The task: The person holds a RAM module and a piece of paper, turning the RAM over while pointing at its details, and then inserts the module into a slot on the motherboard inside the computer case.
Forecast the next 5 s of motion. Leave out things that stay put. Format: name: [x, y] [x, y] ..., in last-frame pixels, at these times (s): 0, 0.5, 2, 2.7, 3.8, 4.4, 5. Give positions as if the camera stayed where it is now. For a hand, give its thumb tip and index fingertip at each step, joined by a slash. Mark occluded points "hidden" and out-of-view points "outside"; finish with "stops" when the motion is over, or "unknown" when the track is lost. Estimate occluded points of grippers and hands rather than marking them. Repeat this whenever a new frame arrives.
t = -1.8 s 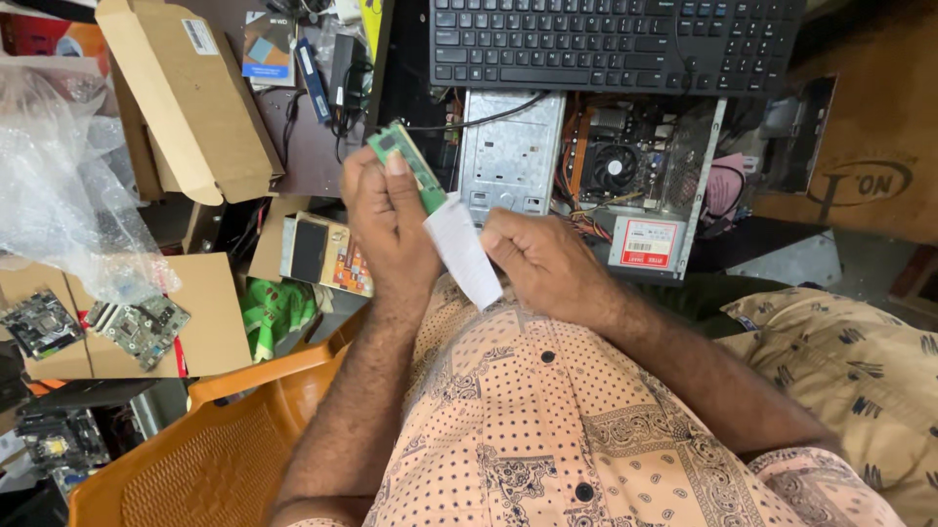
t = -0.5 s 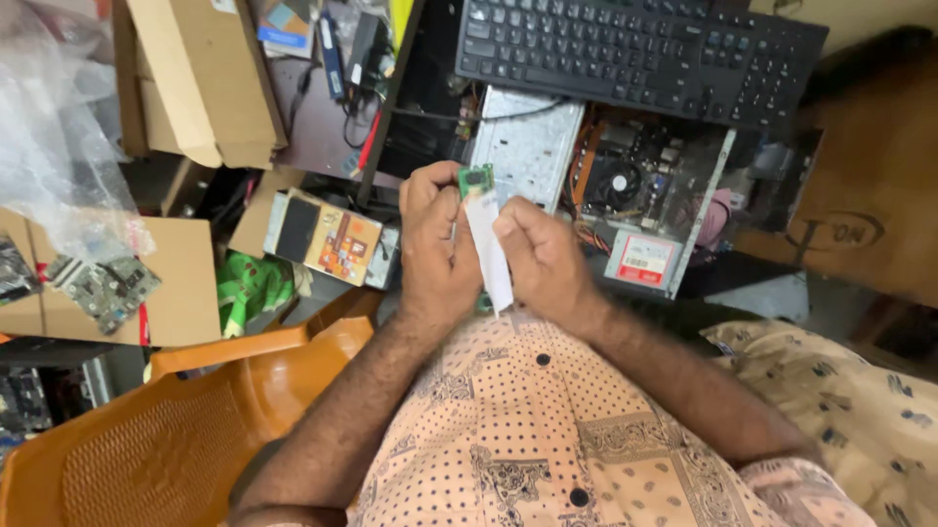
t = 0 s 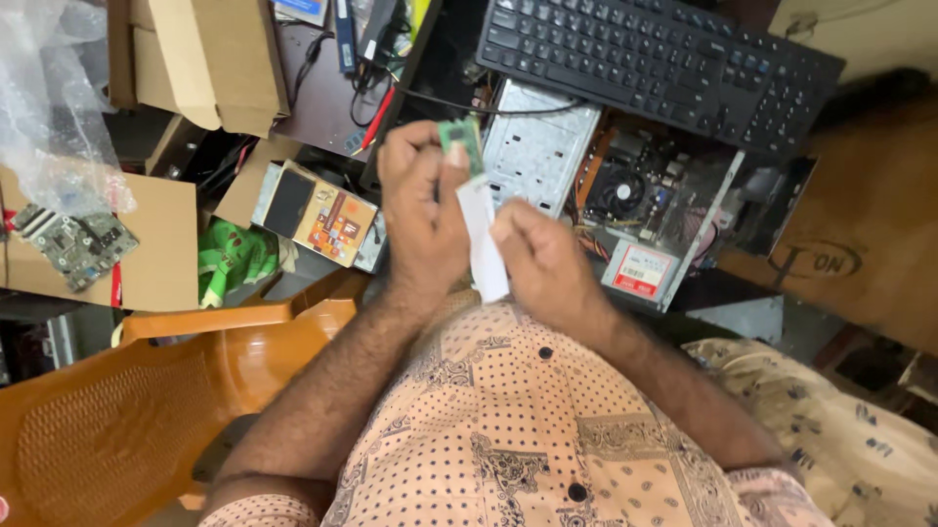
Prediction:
green RAM module: [471, 183] [437, 181] [526, 206] [511, 235] [524, 240] [523, 238] [477, 278]
folded white paper: [482, 240] [461, 220] [545, 234] [581, 218] [610, 209] [640, 207] [727, 229]
left hand: [457, 158]/[463, 161] [415, 132]/[430, 143] [530, 203]/[500, 226] [520, 198]/[502, 228] [534, 198]/[517, 232] [534, 192]/[510, 230] [526, 272]/[471, 266]
right hand: [500, 221]/[501, 242] [492, 259]/[488, 275] [548, 268]/[545, 221] [580, 235]/[566, 209] [599, 225]/[595, 194] [627, 223]/[625, 195] [719, 242]/[718, 225]

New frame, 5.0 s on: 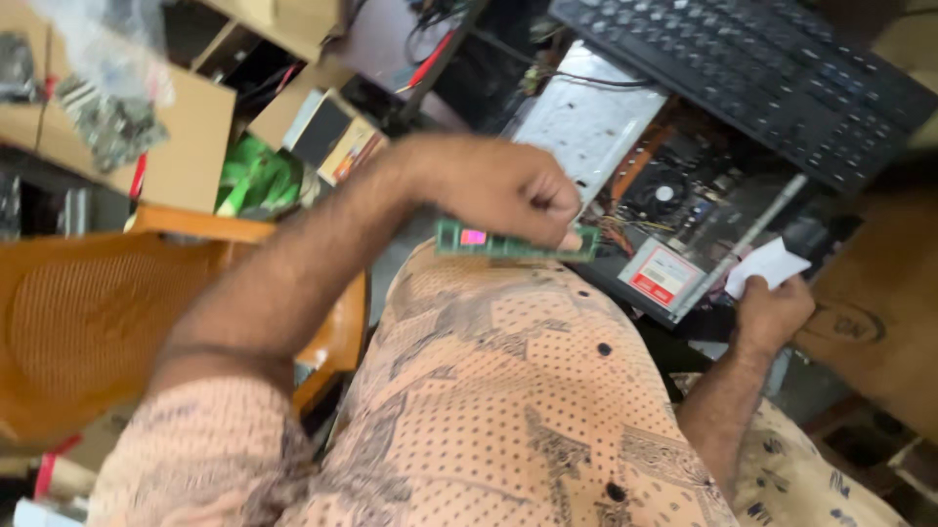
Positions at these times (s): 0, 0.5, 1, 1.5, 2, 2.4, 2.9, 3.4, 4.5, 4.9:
green RAM module: [516, 242] [440, 83] [430, 70] [424, 64] [502, 88] [640, 171] [742, 222] [665, 186] stops
folded white paper: [767, 266] hidden hidden hidden [845, 311] hidden hidden hidden hidden hidden
left hand: [570, 247]/[512, 228] [518, 70]/[443, 76] [507, 54]/[442, 69] [505, 48]/[441, 63] [551, 40]/[509, 71] [640, 144]/[642, 156] [629, 177]/[641, 124] [615, 164]/[623, 126] [621, 162]/[629, 127] [622, 161]/[631, 126]
right hand: [755, 278]/[759, 260] [677, 262]/[695, 258] [677, 259]/[695, 257] [687, 259]/[707, 261] [788, 244]/[819, 256] [727, 147]/[697, 138] [736, 221]/[743, 214] [677, 192]/[709, 157] [672, 178]/[698, 146] [672, 177]/[700, 151]

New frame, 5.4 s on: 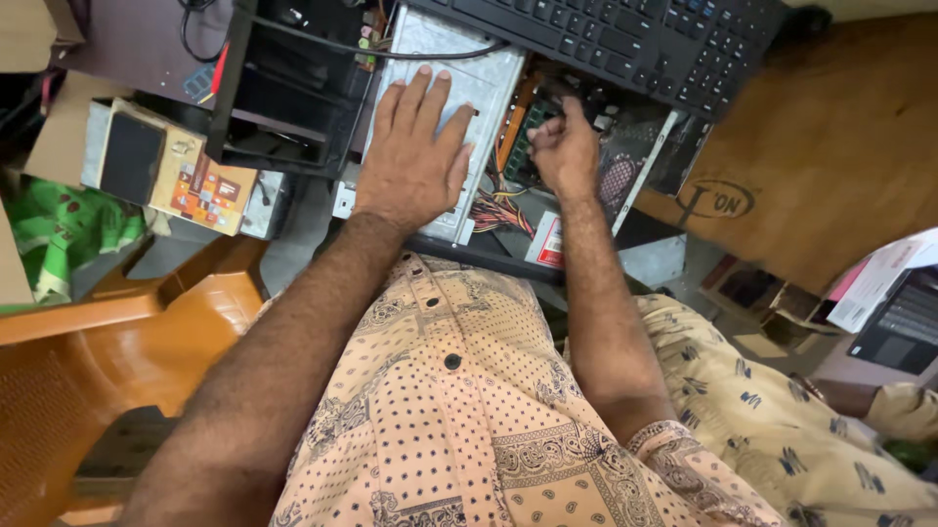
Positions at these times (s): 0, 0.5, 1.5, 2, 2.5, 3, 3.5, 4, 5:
left hand: [466, 150]/[465, 105] [464, 150]/[460, 108] [465, 151]/[461, 109] [463, 150]/[460, 107] [457, 144]/[455, 100] [453, 144]/[452, 100] [439, 150]/[439, 105] [436, 164]/[435, 123] [463, 159]/[467, 114]
right hand: [540, 134]/[554, 95] [524, 154]/[549, 96] [508, 164]/[539, 100] [510, 159]/[536, 100] [500, 159]/[523, 97] [500, 139]/[513, 103] [485, 127]/[497, 108] [490, 156]/[504, 136] [586, 226]/[586, 226]

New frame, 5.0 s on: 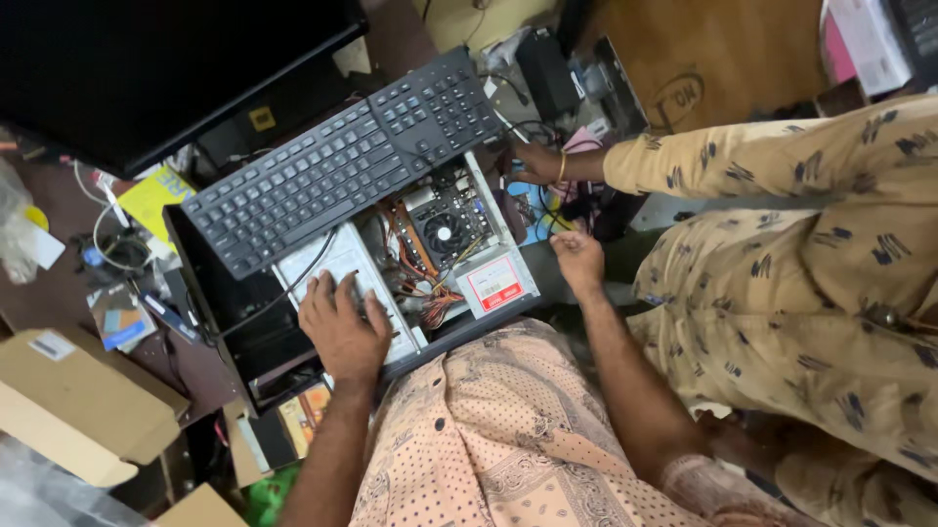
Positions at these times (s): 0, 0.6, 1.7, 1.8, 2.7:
black cable with plug: [557, 222] [572, 199] [554, 218] [554, 226] [523, 227]
right hand: [551, 237]/[555, 235] [563, 219]/[565, 206] [571, 245]/[550, 229] [561, 242]/[550, 224] [529, 253]/[513, 241]

